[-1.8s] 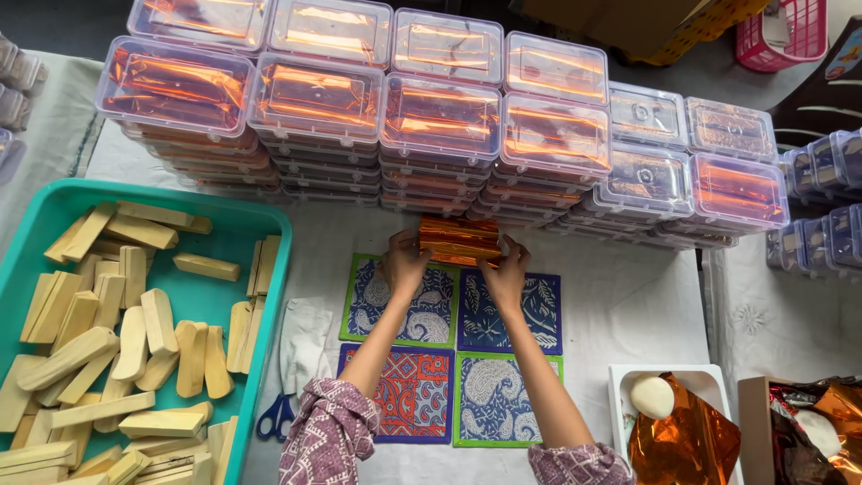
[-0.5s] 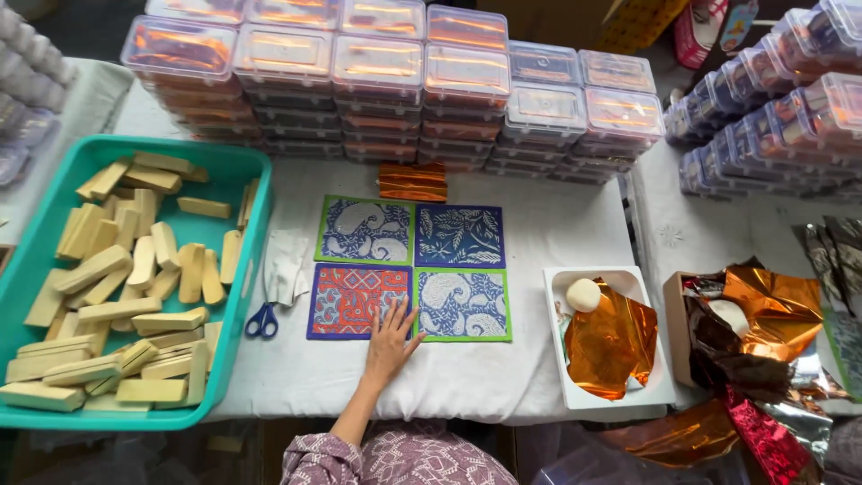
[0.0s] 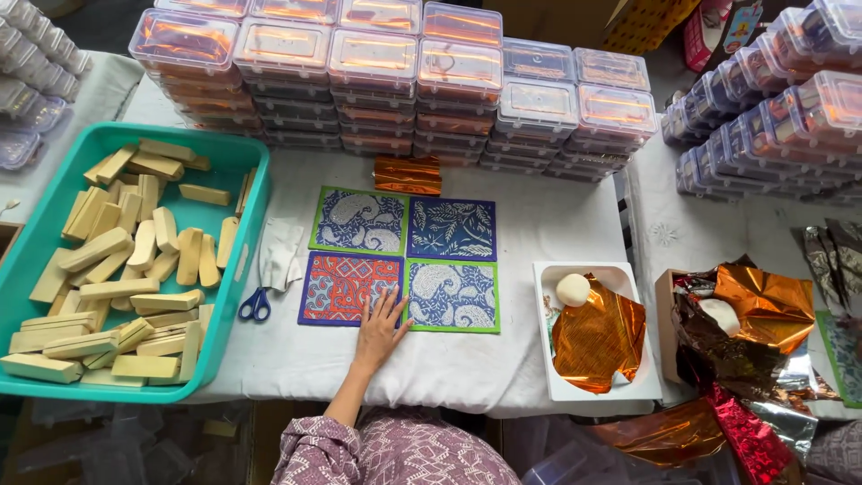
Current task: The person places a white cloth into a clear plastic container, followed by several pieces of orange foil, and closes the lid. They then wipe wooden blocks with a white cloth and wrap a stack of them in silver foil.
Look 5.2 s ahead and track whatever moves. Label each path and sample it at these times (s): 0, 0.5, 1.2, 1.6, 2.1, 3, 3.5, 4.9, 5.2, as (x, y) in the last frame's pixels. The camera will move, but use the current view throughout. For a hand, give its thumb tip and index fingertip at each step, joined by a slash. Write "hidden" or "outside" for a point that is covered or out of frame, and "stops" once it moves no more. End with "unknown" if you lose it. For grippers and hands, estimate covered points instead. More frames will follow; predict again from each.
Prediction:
clear plastic container with hinged lid: hidden hidden (403, 244) (400, 242) (402, 243) (397, 239) (402, 240) (394, 225) (394, 225)
white cloth: (282, 253) (282, 253) (282, 253) (282, 253) (282, 253) (282, 253) (282, 253) (423, 243) (414, 257)
left hand: (413, 323)/(407, 294) (415, 323)/(407, 296) (355, 332)/(354, 317) (364, 300)/(361, 279) (380, 273)/(392, 260) (378, 215)/(375, 191) (372, 257)/(366, 233) (407, 271)/(404, 253) (404, 253)/(408, 253)

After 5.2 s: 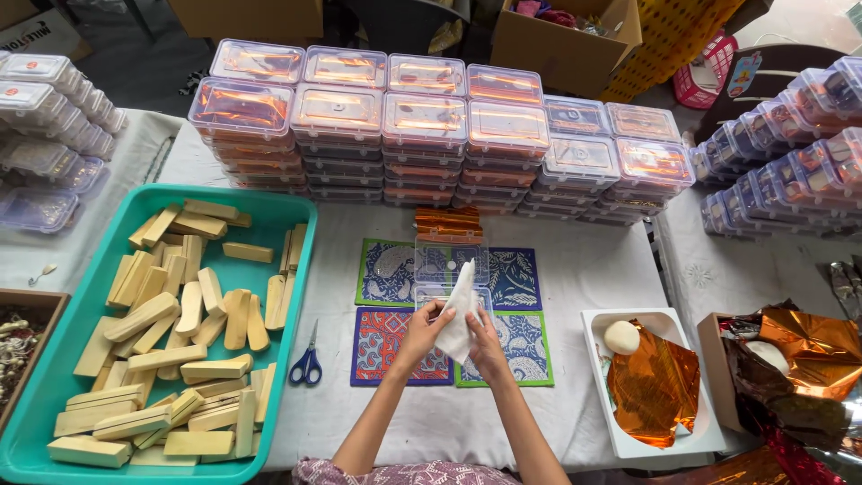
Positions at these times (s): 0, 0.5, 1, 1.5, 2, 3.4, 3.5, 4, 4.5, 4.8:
white cloth: (459, 313) (459, 322) (458, 322) (465, 318) (432, 312) (436, 320) (436, 320) (442, 321) (446, 324) (431, 314)
left hand: (454, 312)/(456, 310) (435, 326)/(421, 304) (433, 341)/(421, 316) (426, 339)/(422, 317) (423, 336)/(415, 311) (434, 346)/(419, 316) (434, 346)/(419, 316) (431, 343)/(418, 316) (433, 343)/(423, 322) (433, 344)/(424, 326)
right hand: (469, 317)/(476, 301) (489, 329)/(499, 307) (453, 334)/(454, 323) (471, 322)/(471, 305) (443, 304)/(438, 297) (434, 333)/(429, 328) (435, 333)/(429, 327) (456, 311)/(448, 305) (454, 328)/(449, 326) (435, 312)/(429, 306)

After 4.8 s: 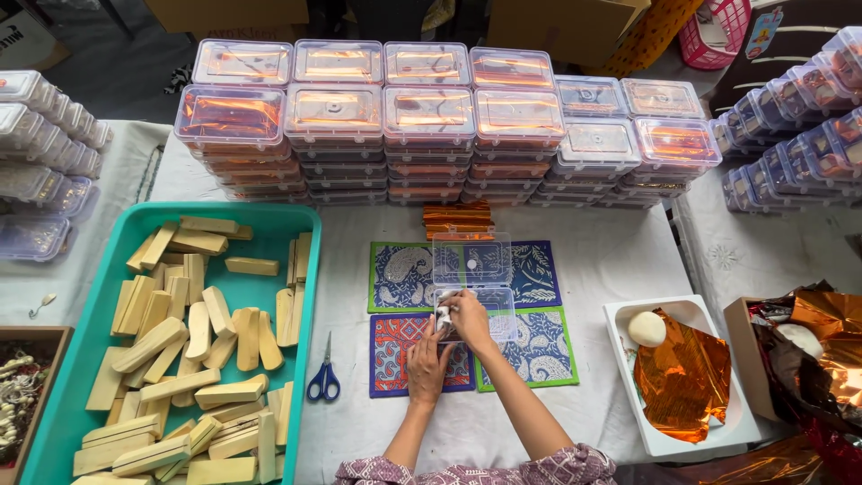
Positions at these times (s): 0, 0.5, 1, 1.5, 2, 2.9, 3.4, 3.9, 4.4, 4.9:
white cloth: (446, 313) (487, 317) (455, 316) (480, 303) (445, 324) (347, 308) stops
orange foil-wrapped bundle: (458, 226) (458, 226) (458, 226) (458, 226) (458, 226) (458, 226) (458, 226) (458, 227) (461, 216) (537, 236)
left hand: (450, 344)/(439, 327) (455, 345)/(442, 339) (454, 344)/(434, 327) (455, 344)/(434, 326) (453, 337)/(437, 323) (445, 332)/(427, 309) (455, 343)/(437, 321) stops
right hand: (450, 310)/(443, 305) (496, 314)/(495, 311) (456, 323)/(457, 322) (485, 309)/(488, 297) (460, 337)/(457, 322) (465, 345)/(464, 328) (513, 234)/(515, 224) (479, 232)/(473, 215) (489, 237)/(481, 216) (537, 260)/(544, 244)

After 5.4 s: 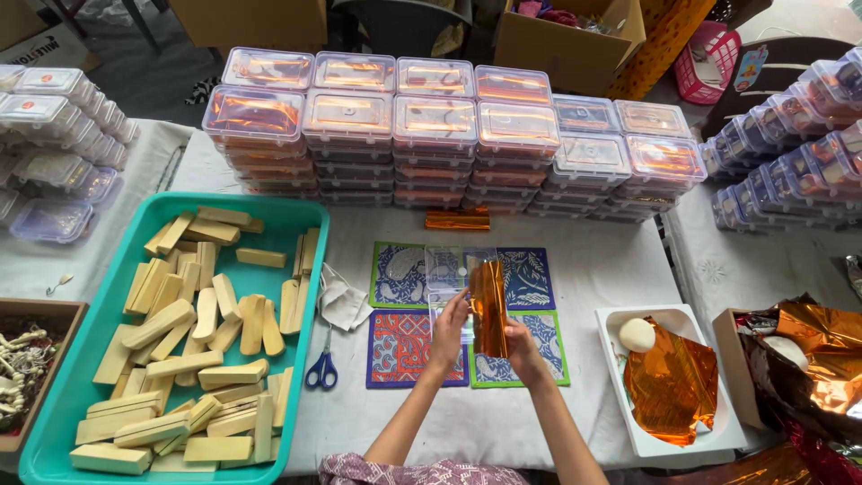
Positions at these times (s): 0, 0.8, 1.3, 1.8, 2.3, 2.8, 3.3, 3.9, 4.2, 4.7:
orange foil-wrapped bundle: (488, 307) (469, 310) (473, 318) (467, 311) (478, 315) (490, 310) (460, 307) (459, 328) (466, 327) (466, 329)
left hand: (462, 304)/(463, 291) (474, 324)/(465, 308) (461, 318)/(455, 309) (453, 318)/(455, 314) (470, 325)/(464, 318) (477, 336)/(467, 322) (439, 342)/(430, 327) (440, 339)/(423, 322) (458, 336)/(451, 312) (461, 339)/(455, 317)
right hand: (506, 325)/(486, 314) (476, 342)/(484, 321) (484, 338)/(491, 315) (479, 326)/(486, 312) (493, 322)/(483, 316) (503, 312)/(492, 311) (468, 317)/(461, 297) (469, 336)/(455, 316) (467, 333)/(450, 304) (476, 324)/(471, 312)

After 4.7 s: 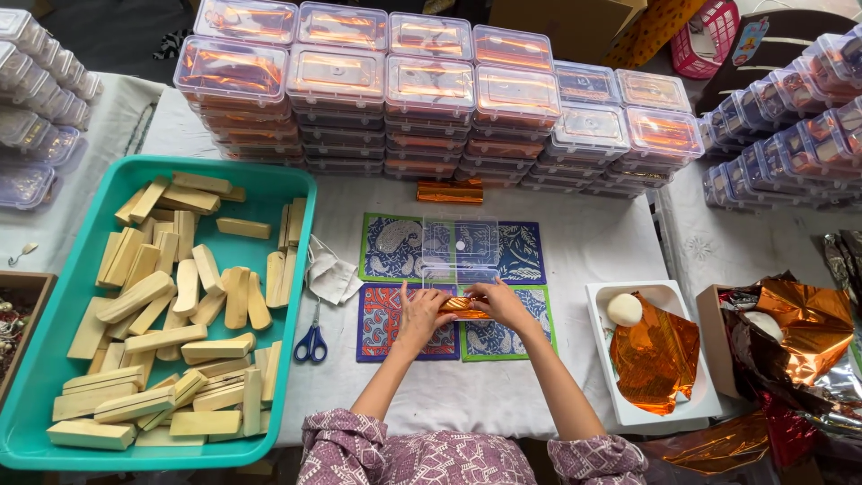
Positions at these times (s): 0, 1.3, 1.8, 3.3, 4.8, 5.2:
orange foil-wrapped bundle: (448, 191) (448, 191) (448, 191) (498, 169) (463, 314) (475, 292)
left hand: (456, 318)/(450, 296) (457, 323)/(444, 298) (449, 277)/(438, 255) (488, 192)/(491, 163) (455, 333)/(452, 290) (461, 305)/(468, 279)
right hand: (471, 304)/(467, 291) (484, 314)/(487, 293) (501, 316)/(509, 299) (504, 317)/(521, 300) (467, 313)/(465, 301) (478, 287)/(477, 277)

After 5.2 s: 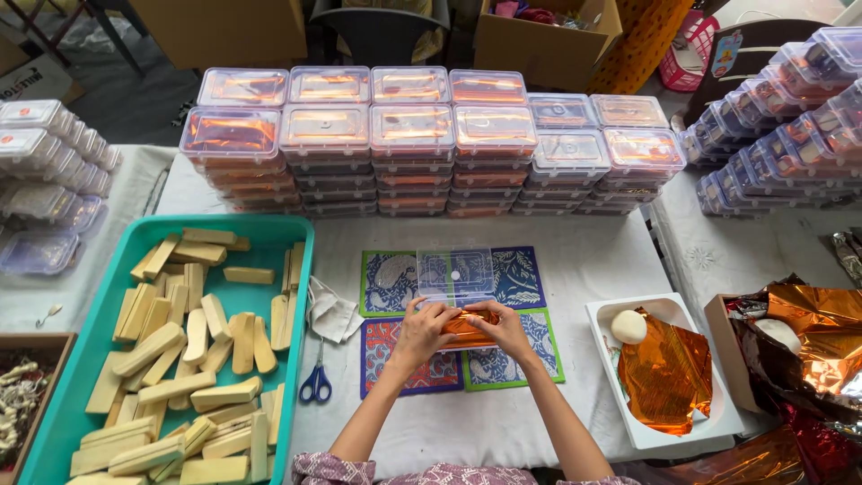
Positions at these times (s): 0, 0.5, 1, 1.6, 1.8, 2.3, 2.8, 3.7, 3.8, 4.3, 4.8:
clear plastic container with hinged lid: (455, 300) (455, 300) (455, 300) (455, 300) (455, 300) (453, 299) (456, 300) (460, 320) stops
orange foil-wrapped bundle: (466, 323) (457, 316) (461, 314) (459, 318) (453, 318) (446, 312) (447, 312) (458, 313) stops
left hand: (454, 338)/(457, 311) (453, 325)/(453, 304) (449, 322)/(452, 303) (449, 321)/(453, 303) (449, 321)/(450, 301) (425, 317)/(422, 312) (416, 300)/(401, 284) (446, 326)/(437, 306) (446, 337)/(442, 308) (451, 357)/(448, 316) (449, 356)/(446, 317)
right hand: (469, 319)/(467, 308) (462, 311)/(462, 303) (476, 297)/(477, 289) (467, 313)/(465, 298) (461, 322)/(457, 305) (461, 319)/(458, 304) (458, 320)/(459, 303) (484, 312)/(483, 304) (479, 323)/(480, 310) (469, 362)/(472, 318) (471, 353)/(470, 318)

